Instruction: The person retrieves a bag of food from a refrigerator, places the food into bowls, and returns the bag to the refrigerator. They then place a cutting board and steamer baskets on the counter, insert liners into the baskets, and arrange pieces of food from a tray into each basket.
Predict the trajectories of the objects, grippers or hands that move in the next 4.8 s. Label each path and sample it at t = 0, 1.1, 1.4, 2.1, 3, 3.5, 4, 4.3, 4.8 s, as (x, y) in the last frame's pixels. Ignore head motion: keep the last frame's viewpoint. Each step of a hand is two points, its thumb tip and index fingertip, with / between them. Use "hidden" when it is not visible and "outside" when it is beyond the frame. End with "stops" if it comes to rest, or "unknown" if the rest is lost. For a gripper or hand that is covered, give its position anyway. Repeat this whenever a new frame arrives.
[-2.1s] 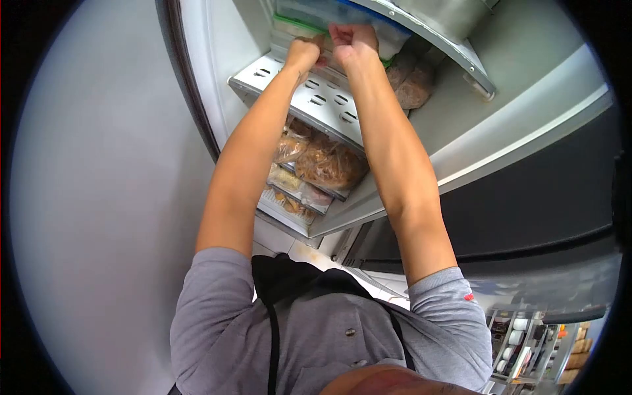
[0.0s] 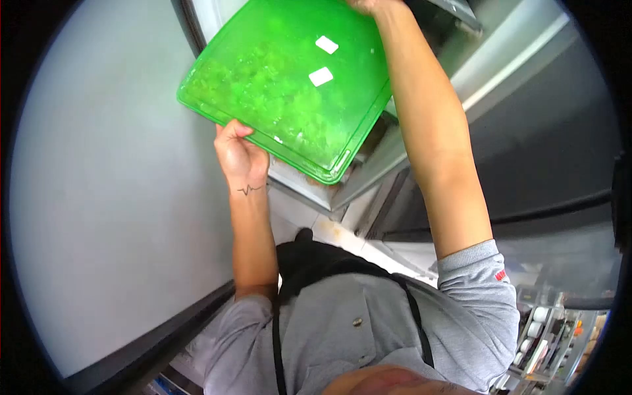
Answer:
green-lidded food container: (291, 84) (422, 291) (436, 319) (445, 356) (498, 367) (531, 356) (531, 350) stops
steel refrigerator door: (114, 188) (501, 184) (533, 235) (501, 197) hidden hidden hidden hidden hidden
orange-handled knife: hidden hidden hidden hidden (537, 359) (537, 359) (537, 359) (535, 360) (525, 379)
left hand: (246, 128)/(236, 99) (396, 241)/(394, 240) (520, 271)/(521, 268) (453, 276)/(448, 277) (501, 307)/(499, 309) (540, 319)/(539, 318) (543, 336)/(540, 336) stops
right hand: outside (423, 294)/(430, 283) (436, 323)/(444, 318) (443, 362)/(444, 369) (500, 375)/(497, 378) (529, 369)/(527, 368) (532, 364)/(527, 366) (529, 368)/(530, 368) (522, 382)/(519, 384)

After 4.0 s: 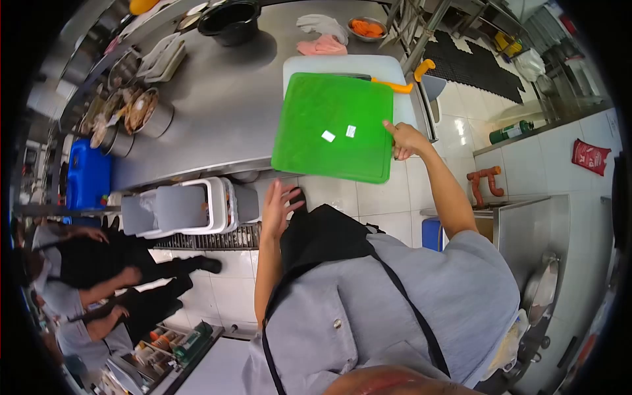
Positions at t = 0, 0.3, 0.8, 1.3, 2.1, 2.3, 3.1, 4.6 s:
green-lidded food container: (335, 126) (337, 131) (341, 131) (350, 115) (356, 109) stops
orange-handled knife: (367, 79) (365, 80) (446, 141) (433, 103) stops
pink cloth: (322, 46) (322, 46) (322, 46) (322, 46) (262, 66) (247, 124) (190, 156) (277, 164)
steel bowl of bagged brown food: (149, 113) (149, 113) (149, 113) (149, 113) (149, 113) (149, 113) (138, 133) (129, 135)
left hand: (274, 185)/(282, 183) (280, 151)/(293, 154) (284, 143)/(296, 161) (296, 131)/(306, 143) (184, 204)/(192, 201) (169, 198)/(175, 197) (134, 146)/(131, 150) (79, 158)/(81, 156)
right hand: (388, 117)/(394, 130) (395, 94)/(396, 85) (459, 173)/(462, 181) (461, 119)/(464, 118) (259, 76)/(257, 61) (242, 136)/(235, 114) (182, 166)/(172, 149) (262, 173)/(257, 160)

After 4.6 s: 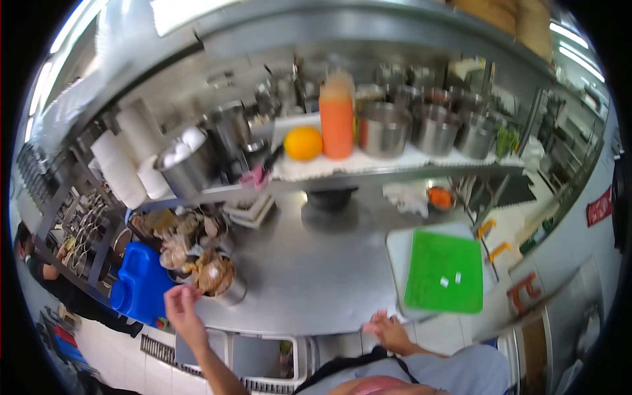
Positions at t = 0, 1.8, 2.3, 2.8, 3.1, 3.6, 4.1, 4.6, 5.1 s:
pink cloth: (380, 324) (382, 213) stops
bamboo steamer basket: hidden hidden (553, 210) (528, 209) (421, 258) (369, 244) (367, 239) stops
bamboo steamer basket: hidden hidden outside outside (182, 234) (330, 257) (327, 245) stops
bamboo steamer basket: hidden hidden outside outside (203, 148) (307, 236) (342, 285) (337, 283) (337, 283)
bamboo steamer basket: hidden hidden hidden hidden hidden hidden hidden outside (413, 34)

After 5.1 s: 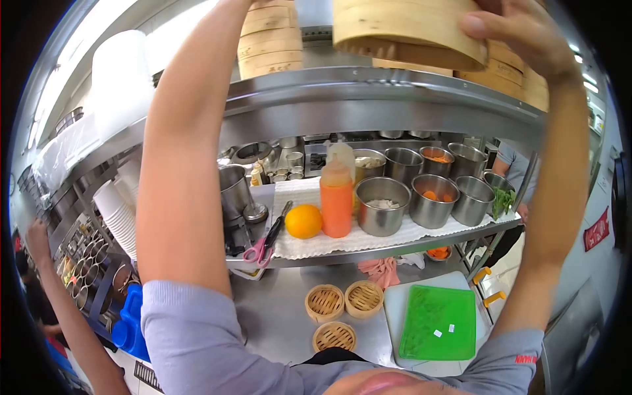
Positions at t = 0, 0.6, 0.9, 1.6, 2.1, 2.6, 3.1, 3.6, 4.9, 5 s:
bamboo steamer basket: (410, 102) (522, 257) (451, 312) (369, 353) (370, 324) stops
bamboo steamer basket: hidden outside (247, 103) (281, 334) (276, 301) stops
bamboo steamer basket: hidden outside (178, 76) (308, 348) (295, 337) (285, 337) (285, 337) (286, 337) (280, 337) (280, 337)

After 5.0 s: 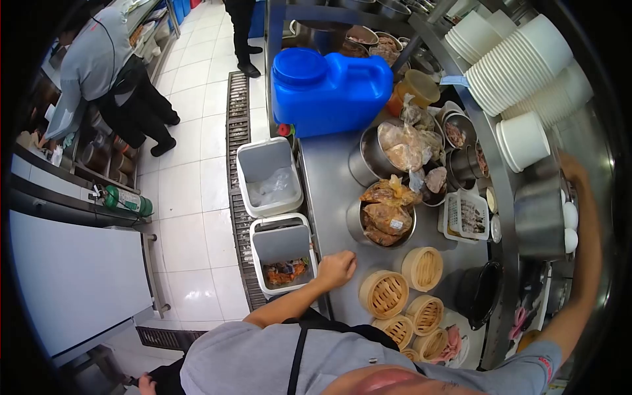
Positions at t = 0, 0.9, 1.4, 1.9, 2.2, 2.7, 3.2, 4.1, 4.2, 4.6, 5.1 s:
stack of dark perforated liners: hidden (586, 158) (367, 339) (349, 336) (349, 334) (358, 335) (372, 352) (371, 360) (370, 362) stops
dark perforated liner: hidden hidden hidden hidden (340, 311) (422, 257) stops
dark perforated liner: hidden hidden hidden hidden hidden hidden hidden hidden (368, 357) (380, 360) (405, 367)
left hand: (355, 261)/(353, 258) (355, 261)/(354, 257) (351, 302)/(381, 297) (346, 315)/(369, 317) (343, 313)/(368, 314) (356, 313)/(380, 316) (379, 332)/(395, 337) (386, 337)/(391, 350) (385, 337)/(391, 355) stops
right hand: (549, 159)/(547, 147) (589, 161)/(595, 138) (381, 355)/(392, 336) (398, 305)/(400, 298) (369, 326)/(377, 318) (407, 307)/(405, 302) (428, 333)/(427, 327) (387, 362)/(390, 355) (379, 363)/(383, 356) (389, 368)/(390, 362) (389, 373)/(402, 368)

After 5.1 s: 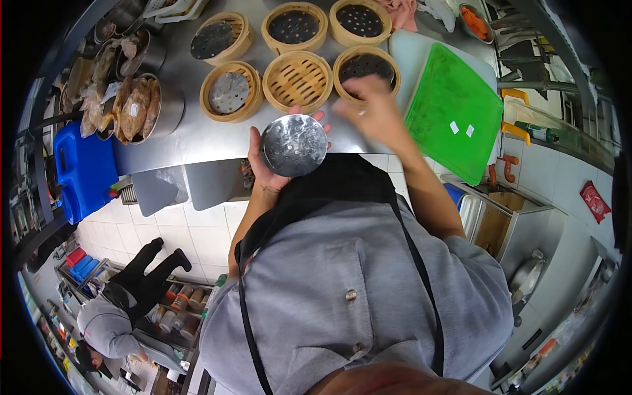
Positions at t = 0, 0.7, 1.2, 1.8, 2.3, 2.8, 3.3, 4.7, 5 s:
green-lidded food container: (455, 114) (455, 114) (455, 114) (455, 114) (455, 114) (455, 114) (455, 114) (473, 124) (470, 122)
stack of dark perforated liners: (293, 145) (273, 162) (78, 138) hidden hidden hidden hidden hidden hidden
dark perforated liner: (212, 40) (212, 40) (212, 40) (212, 40) (225, 31) (222, 37) stops
dark perforated liner: hidden (299, 102) (290, 83) stops
left hand: (245, 126)/(299, 106) (248, 150)/(265, 136) (61, 163)/(51, 153) unknown
right hand: (343, 107)/(351, 82) (306, 94)/(307, 95) (327, 76)/(327, 71) (359, 87)/(359, 81) (348, 93)/(353, 80) (346, 101)/(343, 88) (333, 59)/(305, 36) (482, 167)/(487, 171) (481, 164)/(486, 169)

